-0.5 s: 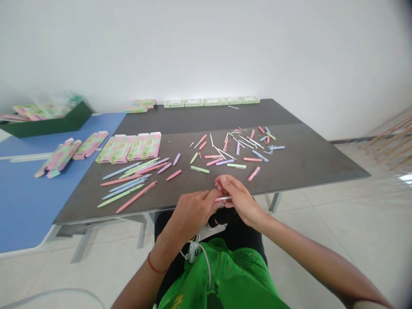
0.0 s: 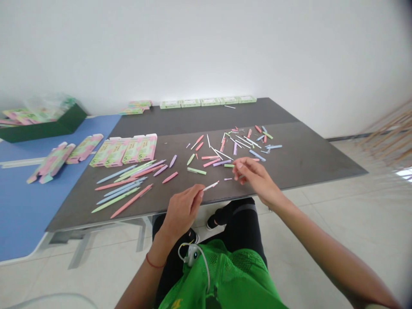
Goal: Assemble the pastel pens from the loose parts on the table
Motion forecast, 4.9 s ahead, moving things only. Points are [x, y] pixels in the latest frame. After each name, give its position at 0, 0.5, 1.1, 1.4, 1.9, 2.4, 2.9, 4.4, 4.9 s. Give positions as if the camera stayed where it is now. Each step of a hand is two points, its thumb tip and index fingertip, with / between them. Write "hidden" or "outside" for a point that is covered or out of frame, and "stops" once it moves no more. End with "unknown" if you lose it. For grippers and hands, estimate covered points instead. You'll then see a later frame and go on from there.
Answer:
pink pen front barrel with white refill: [198, 191] [194, 189] [188, 188] [188, 187] [185, 186] stops
pink pen upper barrel with clip: [250, 174] [250, 174] [250, 174] [250, 174] [250, 173] [252, 176] [250, 173] [233, 130] [236, 163]
small pink click plunger: [214, 184] [214, 184] [214, 184] [214, 184] [217, 183] [224, 187] [225, 184] [209, 174] [218, 186]
left hand: [202, 194]/[205, 193] [200, 189]/[202, 191] [189, 190]/[198, 184] [199, 189]/[203, 181] [216, 184]/[217, 188] [223, 189]/[223, 190] [221, 186]/[223, 188] [204, 181]/[209, 180] [216, 192]/[221, 192]
right hand: [235, 163]/[233, 167] [252, 170]/[248, 170] [252, 167]/[246, 166] [263, 164]/[253, 162] [249, 173]/[247, 176] [254, 174]/[250, 178] [246, 176]/[247, 177] [228, 138]/[227, 140] [228, 182]/[227, 183]

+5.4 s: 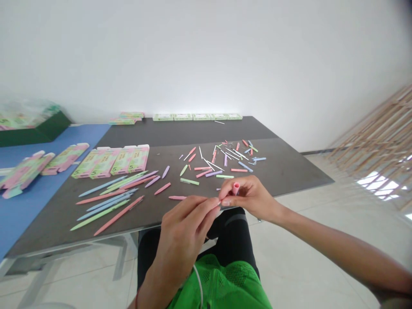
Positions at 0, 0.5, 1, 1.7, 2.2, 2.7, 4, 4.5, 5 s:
pink pen upper barrel with clip: [236, 188] [236, 200] [230, 198] [223, 193] [214, 182] [227, 193] [230, 198] [226, 200] [222, 201]
small pink click plunger: [219, 203] [215, 207] [226, 199] [208, 188] [199, 182] [207, 200] hidden hidden hidden
small white click cam: [221, 203] [218, 204] hidden hidden [202, 181] [210, 199] hidden hidden hidden
left hand: [217, 208]/[222, 204] [211, 216]/[218, 209] [222, 210]/[229, 202] [218, 195]/[220, 194] [198, 182]/[199, 183] [206, 202]/[207, 202] [231, 199]/[231, 201] [227, 202]/[231, 197] [221, 203]/[221, 203]
right hand: [220, 205]/[221, 203] [229, 201]/[214, 200] [225, 200]/[215, 203] [218, 207]/[210, 190] [223, 186]/[218, 182] [230, 191]/[225, 189] [229, 191]/[223, 192] [227, 193]/[220, 192] [224, 194]/[217, 195]

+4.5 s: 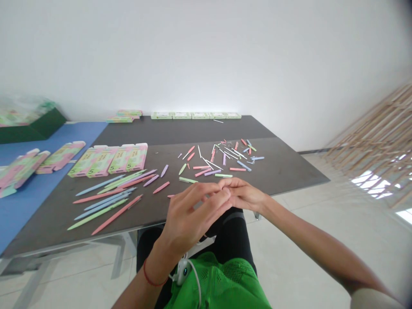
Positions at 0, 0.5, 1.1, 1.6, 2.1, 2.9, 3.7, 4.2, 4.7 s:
pink pen front barrel with white refill: [172, 197] [172, 197] [172, 197] [180, 197] [185, 192] [192, 194] stops
pink pen upper barrel with clip: [225, 199] [221, 200] [219, 200] [219, 188] [218, 188] [210, 192] stops
left hand: [226, 202]/[230, 196] [219, 202]/[220, 202] [218, 203]/[219, 202] [177, 198]/[179, 197] [182, 196]/[186, 192] [194, 197]/[198, 195] [197, 195]/[197, 192] [198, 198]/[195, 189] [198, 198]/[197, 197]
right hand: [226, 192]/[219, 191] [222, 193]/[216, 194] [218, 206]/[212, 199] [216, 193]/[212, 192] [213, 191]/[211, 192] [210, 195]/[211, 197] stops

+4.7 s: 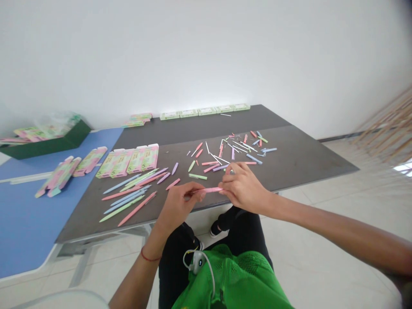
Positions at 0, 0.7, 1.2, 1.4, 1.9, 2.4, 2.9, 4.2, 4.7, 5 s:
pink pen front barrel with white refill: [202, 191] [202, 191] [204, 196] [206, 200] [198, 187] [212, 194] [202, 191] [195, 189] [200, 189] [191, 189]
pink pen upper barrel with clip: [220, 190] [221, 190] [223, 196] [230, 201] [220, 181] [227, 182] [223, 181] [217, 187] [219, 189] [219, 184]
left hand: [206, 192]/[206, 192] [205, 193]/[205, 189] [206, 197]/[209, 195] [205, 202]/[211, 199] [192, 191]/[192, 188] [209, 198]/[209, 196] [201, 197]/[203, 196] [202, 194]/[199, 191] [200, 192]/[200, 195] [193, 188]/[193, 198]

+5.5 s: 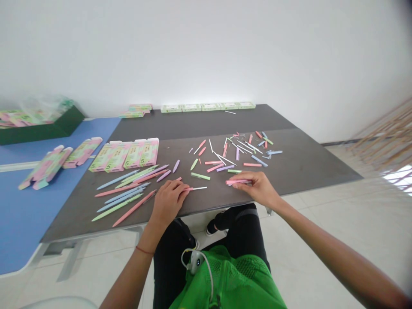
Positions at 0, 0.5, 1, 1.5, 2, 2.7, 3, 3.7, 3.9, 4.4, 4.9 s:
pink pen upper barrel with clip: [237, 182] [226, 185] [221, 184] [215, 183] [224, 176] [222, 179] [222, 181] hidden hidden hidden hidden
small pink click plunger: hidden hidden [205, 182] [205, 182] [204, 183] [200, 184] [197, 185] [199, 193] [203, 196] [204, 195] [208, 198]
small white click cam: hidden hidden hidden hidden [210, 183] [207, 181] [208, 180] [207, 195] [207, 196] [210, 196] hidden
left hand: [187, 190]/[189, 189] [221, 192]/[224, 191] [203, 188]/[206, 185] [211, 191]/[211, 184] [203, 188]/[205, 184] [195, 182]/[195, 185] [194, 187]/[197, 187] [196, 196]/[202, 195] [203, 197]/[203, 194] [207, 199]/[206, 186] [205, 202]/[211, 201]

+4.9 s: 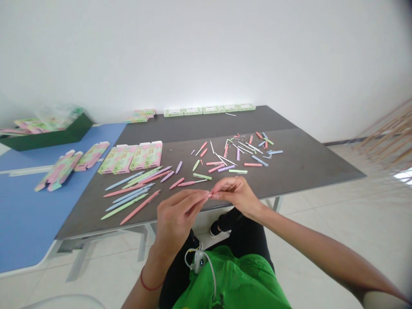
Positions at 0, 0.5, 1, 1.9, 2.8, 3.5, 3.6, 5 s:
pink pen upper barrel with clip: hidden hidden hidden [224, 177] [226, 187] [227, 186] [227, 186] [223, 186]
small pink click plunger: [209, 196] [209, 195] [208, 196] [199, 191] [220, 193] hidden hidden [221, 187]
small white click cam: hidden hidden hidden [203, 189] [223, 190] hidden hidden hidden
left hand: [207, 199]/[212, 198] [207, 196]/[210, 197] [207, 198]/[211, 198] [199, 195]/[198, 196] [220, 197]/[218, 200] [225, 189]/[223, 191] [226, 190]/[223, 190] [223, 189]/[224, 185]
right hand: [211, 199]/[212, 194] [214, 194]/[212, 199] [209, 200]/[211, 195] [225, 178]/[220, 178] [227, 187]/[223, 187] [226, 185]/[222, 184] stops

